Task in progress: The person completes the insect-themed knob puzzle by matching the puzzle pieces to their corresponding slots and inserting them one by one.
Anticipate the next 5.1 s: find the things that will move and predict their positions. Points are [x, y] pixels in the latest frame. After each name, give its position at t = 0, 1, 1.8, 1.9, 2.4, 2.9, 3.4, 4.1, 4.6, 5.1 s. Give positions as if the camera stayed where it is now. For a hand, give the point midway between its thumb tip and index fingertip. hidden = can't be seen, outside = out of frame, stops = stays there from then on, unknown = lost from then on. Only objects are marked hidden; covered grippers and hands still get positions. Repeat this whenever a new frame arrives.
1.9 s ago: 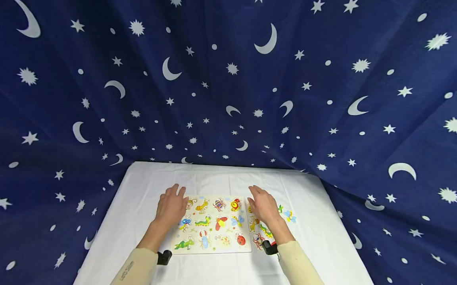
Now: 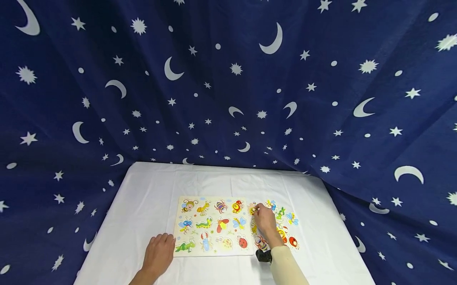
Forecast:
snail puzzle piece: [253, 208] [253, 208] [251, 204] [250, 204] [246, 204] [244, 208] [237, 216] [226, 230] [221, 239] [220, 243]
left hand: [176, 246] [174, 259] stops
right hand: [261, 212] [258, 211] [259, 208] [258, 208] [253, 208] [253, 212] [245, 220] [235, 234] [231, 244] [229, 247]

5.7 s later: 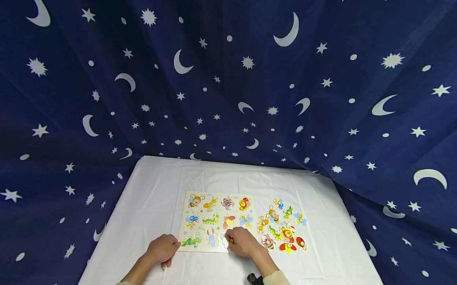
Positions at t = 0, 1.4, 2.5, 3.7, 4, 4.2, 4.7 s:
orange ant puzzle piece: [263, 222] [260, 221] [248, 216] [213, 205] [209, 205] stops
right hand: [233, 246] [264, 224] [257, 217] [224, 206] [216, 207] stops

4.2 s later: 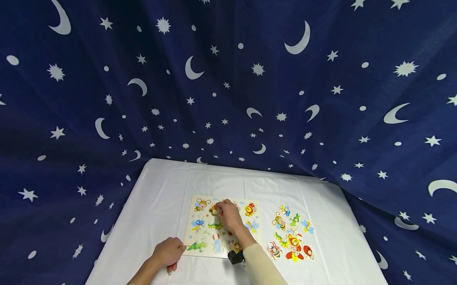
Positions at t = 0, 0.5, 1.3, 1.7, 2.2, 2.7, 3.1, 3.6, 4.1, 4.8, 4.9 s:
right hand: [220, 213] [219, 213] [216, 216] [215, 216] [227, 211] [245, 214] [255, 215] [272, 218] [285, 221] [288, 226] [288, 226]

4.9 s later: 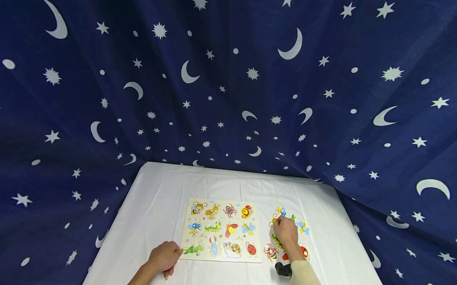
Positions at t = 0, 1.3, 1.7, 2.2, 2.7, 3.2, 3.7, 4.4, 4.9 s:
striped bee puzzle piece: [276, 219] [247, 210] [238, 211] [225, 211] [212, 212] [203, 212] [197, 210] stops
right hand: [284, 227] [253, 214] [245, 212] [230, 213] [218, 213] [208, 215] [201, 214] [201, 212] [199, 211]

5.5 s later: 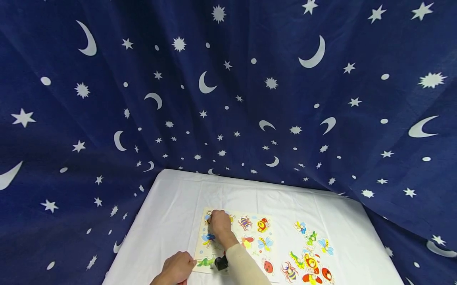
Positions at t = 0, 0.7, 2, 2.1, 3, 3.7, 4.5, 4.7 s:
blue fly puzzle piece: [301, 227] [301, 227] [301, 227] [301, 227] [301, 227] [297, 225] [293, 222] [287, 217]
right hand: [215, 223] [222, 215] [256, 216] [259, 216] [289, 221] [306, 229] [302, 226] [296, 219]

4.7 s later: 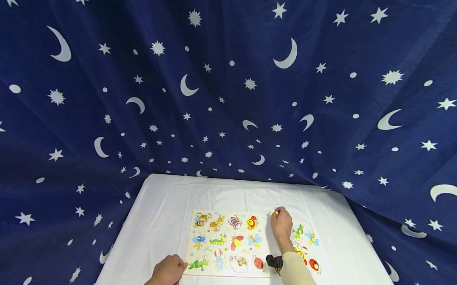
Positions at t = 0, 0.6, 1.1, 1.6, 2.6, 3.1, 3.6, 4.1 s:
blue fly puzzle piece: [273, 213] [263, 213] [251, 214] [235, 217] [212, 225] [204, 231] [197, 239] [196, 240]
right hand: [282, 215] [271, 214] [257, 214] [241, 217] [218, 227] [210, 234] [202, 243] [199, 245]

